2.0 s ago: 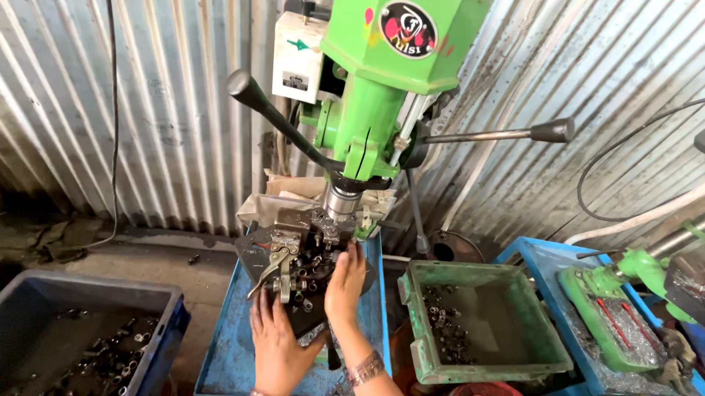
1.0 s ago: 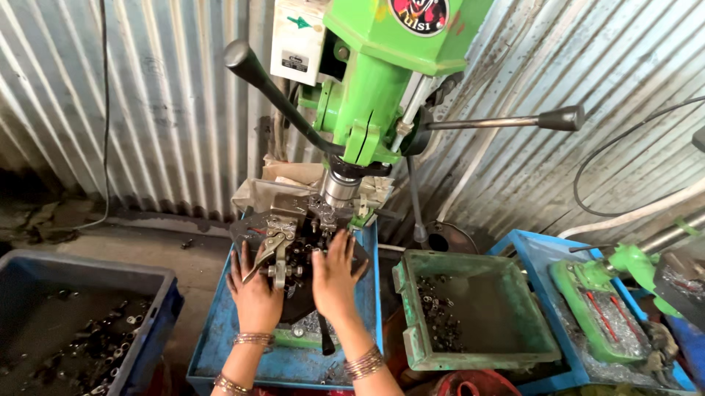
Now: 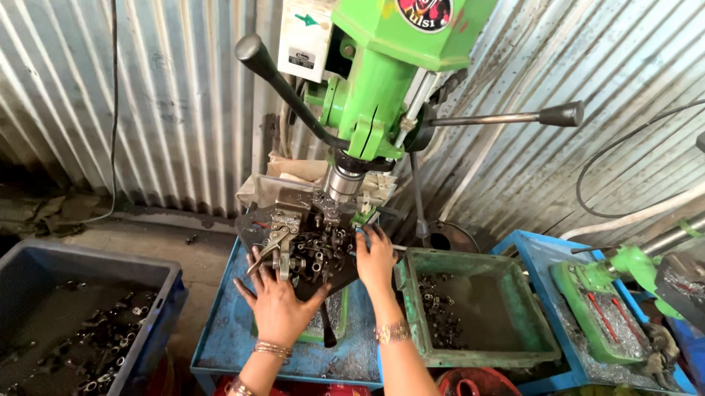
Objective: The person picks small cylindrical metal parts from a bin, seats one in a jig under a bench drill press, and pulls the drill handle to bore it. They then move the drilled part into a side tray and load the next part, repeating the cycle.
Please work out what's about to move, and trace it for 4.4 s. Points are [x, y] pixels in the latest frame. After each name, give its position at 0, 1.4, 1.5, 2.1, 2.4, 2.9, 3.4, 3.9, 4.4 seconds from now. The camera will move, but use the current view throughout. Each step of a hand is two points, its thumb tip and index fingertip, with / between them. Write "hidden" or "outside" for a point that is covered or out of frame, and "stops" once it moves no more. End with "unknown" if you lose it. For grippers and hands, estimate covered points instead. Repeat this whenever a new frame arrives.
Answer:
drill press feed handle with black grip: [504, 118] [504, 118] [504, 118] [504, 118] [504, 118] [504, 118] [504, 118] [494, 136] [493, 53]
metal toggle clamp: [277, 246] [277, 246] [277, 246] [277, 246] [277, 246] [297, 236] stops
small dark cylindrical metal part: hidden [355, 236] [341, 242] [340, 241] [345, 239] hidden hidden hidden hidden
left hand: [328, 289]/[272, 248] [328, 302]/[268, 262] [327, 305]/[269, 265] [302, 331]/[262, 303] [290, 324]/[256, 301] [286, 196]/[275, 171] [294, 199]/[283, 188] [296, 198]/[285, 191] [298, 200]/[287, 192]
right hand: [358, 233]/[363, 225] [353, 247]/[353, 229] [340, 253]/[346, 234] [329, 242]/[340, 234] [332, 235]/[348, 230] [376, 276]/[385, 274] [482, 191]/[480, 187] [478, 60]/[456, 62] [533, 15]/[487, 15]

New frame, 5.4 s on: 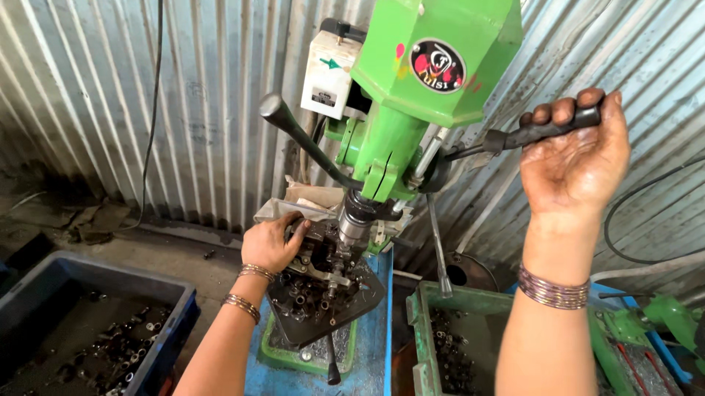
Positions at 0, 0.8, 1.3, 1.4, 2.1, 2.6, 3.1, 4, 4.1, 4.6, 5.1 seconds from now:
drill press feed handle with black grip: [534, 132] [533, 140] [531, 143] [531, 143] [529, 147] [528, 150] [528, 154] [526, 161] [524, 163] [525, 161] [521, 116]
metal toggle clamp: [305, 265] [303, 267] [304, 268] [303, 268] [304, 267] [304, 268] [304, 268] [305, 268] [305, 268] [302, 266] [281, 274]
left hand: [308, 223]/[299, 215] [307, 223]/[298, 216] [303, 221]/[298, 216] [302, 219]/[298, 216] [302, 219]/[298, 215] [301, 218]/[298, 215] [301, 218]/[298, 215] [302, 218]/[298, 215] [302, 219]/[298, 215] [290, 217]/[276, 219] [329, 265]/[339, 259]
right hand: [620, 99]/[586, 117] [626, 112]/[587, 128] [627, 120]/[587, 136] [625, 122]/[587, 135] [629, 126]/[590, 143] [626, 135]/[588, 150] [628, 141]/[588, 154] [629, 154]/[586, 166] [628, 157]/[583, 169] [623, 147]/[583, 165] [600, 64]/[569, 77]

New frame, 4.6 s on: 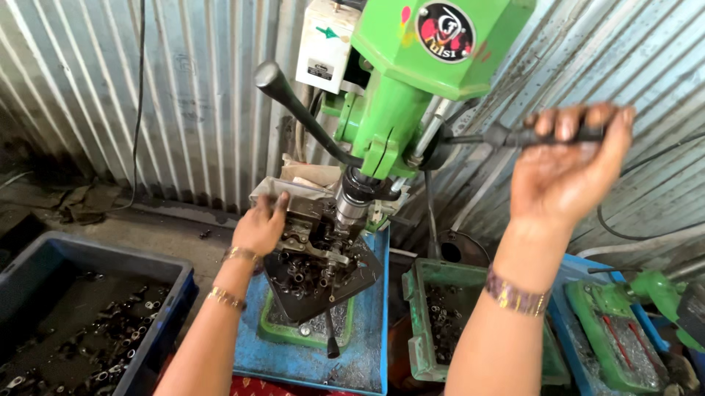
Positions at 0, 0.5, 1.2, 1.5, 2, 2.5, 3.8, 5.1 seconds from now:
drill press feed handle with black grip: [529, 136] [521, 89] [515, 89] [512, 89] [513, 90] [517, 90] [526, 98] [532, 119]
metal toggle clamp: [300, 244] [279, 253] [279, 253] [279, 253] [279, 253] [279, 253] [298, 244] [303, 246]
small dark cylindrical metal part: hidden [339, 254] [389, 278] hidden hidden hidden hidden hidden
small dark cylindrical metal part: hidden hidden hidden hidden [337, 243] [344, 260] hidden hidden
left hand: [286, 196]/[272, 198] [327, 244]/[337, 237] [372, 266]/[393, 271] [400, 301]/[390, 272] [350, 254]/[349, 249] [328, 252]/[337, 248] [295, 196]/[287, 180] [303, 196]/[293, 197]
right hand: [627, 122]/[586, 142] [608, 35]/[575, 50] [604, 34]/[570, 46] [602, 33]/[567, 47] [603, 36]/[567, 47] [609, 39]/[572, 49] [625, 46]/[587, 58] [637, 92]/[594, 102]

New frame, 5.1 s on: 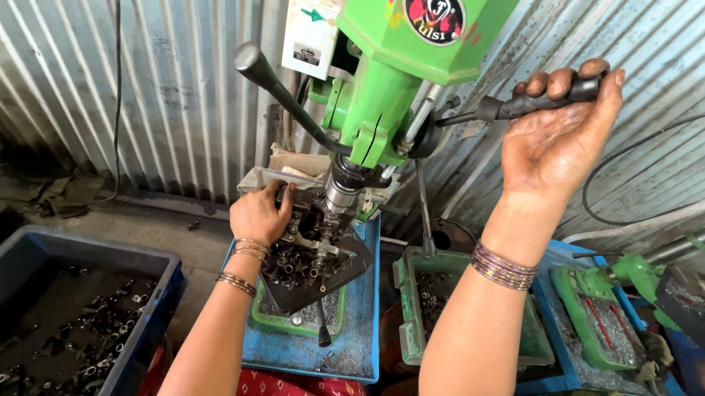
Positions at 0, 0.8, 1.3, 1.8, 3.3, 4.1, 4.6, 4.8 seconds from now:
drill press feed handle with black grip: [521, 106] [519, 110] [517, 114] [518, 119] [508, 74] [502, 72] stops
metal toggle clamp: [293, 236] [292, 236] [292, 237] [292, 237] [267, 244] stops
small dark cylindrical metal part: hidden hidden hidden hidden hidden hidden [326, 248] [341, 245]
left hand: [292, 186]/[281, 187] [292, 186]/[281, 187] [291, 186]/[281, 187] [291, 186]/[281, 187] [302, 238]/[298, 223] [424, 287]/[413, 264] [343, 267]/[340, 255] [333, 245]/[333, 237]
right hand: [624, 78]/[582, 88] [618, 91]/[580, 95] [616, 100]/[578, 103] [614, 108]/[579, 110] [601, 15]/[567, 27] [595, 17]/[553, 29] stops

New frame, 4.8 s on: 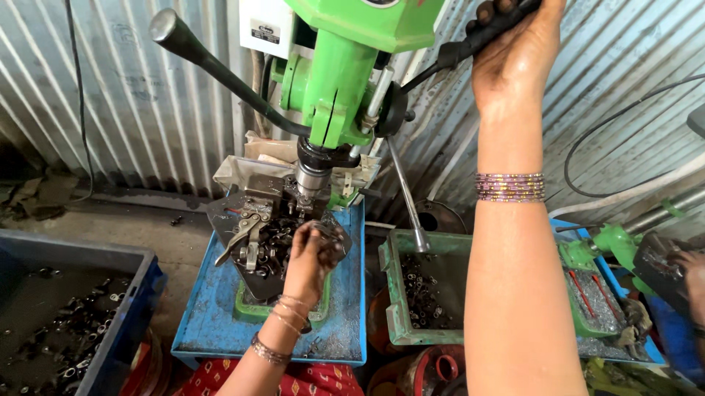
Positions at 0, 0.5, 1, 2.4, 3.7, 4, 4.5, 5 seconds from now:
drill press feed handle with black grip: [471, 44] [475, 44] [478, 43] [500, 74] [498, 84] [497, 87] [495, 93] [485, 123]
metal toggle clamp: [245, 235] [245, 235] [244, 224] [272, 227] stops
small dark cylindrical metal part: [323, 232] [300, 221] hidden hidden hidden hidden hidden hidden
left hand: [315, 232]/[314, 224] [300, 217]/[291, 211] [238, 195]/[214, 176] [262, 174]/[248, 171] [259, 173]/[247, 171] [259, 172]/[246, 171] [258, 171]/[245, 172] [257, 172]/[240, 164]
right hand: outside outside outside [596, 50]/[559, 55] [592, 68]/[554, 81] [593, 74]/[553, 89] [589, 85]/[548, 101] [571, 129]/[532, 142]

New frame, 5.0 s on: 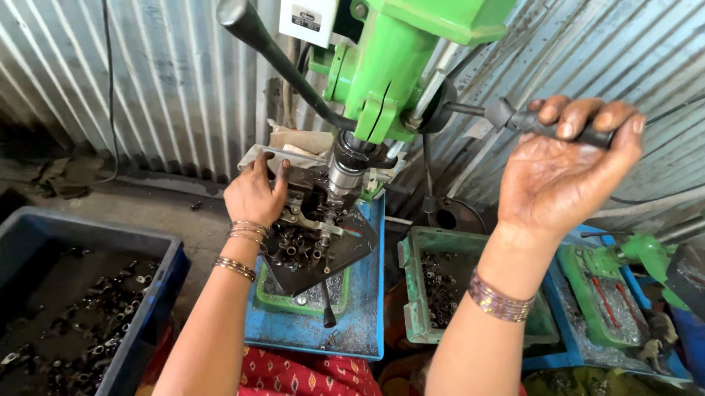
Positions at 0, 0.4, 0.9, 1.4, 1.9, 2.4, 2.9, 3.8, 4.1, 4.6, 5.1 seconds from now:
drill press feed handle with black grip: [534, 123] [530, 42] [523, 37] [520, 37] [518, 37] [524, 37] [525, 36] [535, 43] [542, 61] [543, 68] [542, 74]
metal toggle clamp: [293, 218] [271, 225] [271, 225] [271, 225] [271, 225] [271, 225] [271, 225] [296, 217] stops
small dark cylindrical metal part: hidden hidden hidden hidden [342, 220] [362, 232] [326, 217] hidden hidden hidden hidden
left hand: [284, 163]/[267, 154] [289, 225]/[281, 208] [310, 226]/[328, 215] [349, 240]/[341, 230] [347, 237]/[346, 229] [371, 242]/[363, 216] [324, 216]/[326, 214] [301, 172]/[288, 154] [301, 172]/[287, 163] stops
right hand: [634, 133]/[585, 145] outside outside outside outside outside outside outside [667, 14]/[614, 25] [660, 36]/[613, 40] [657, 52]/[610, 55]

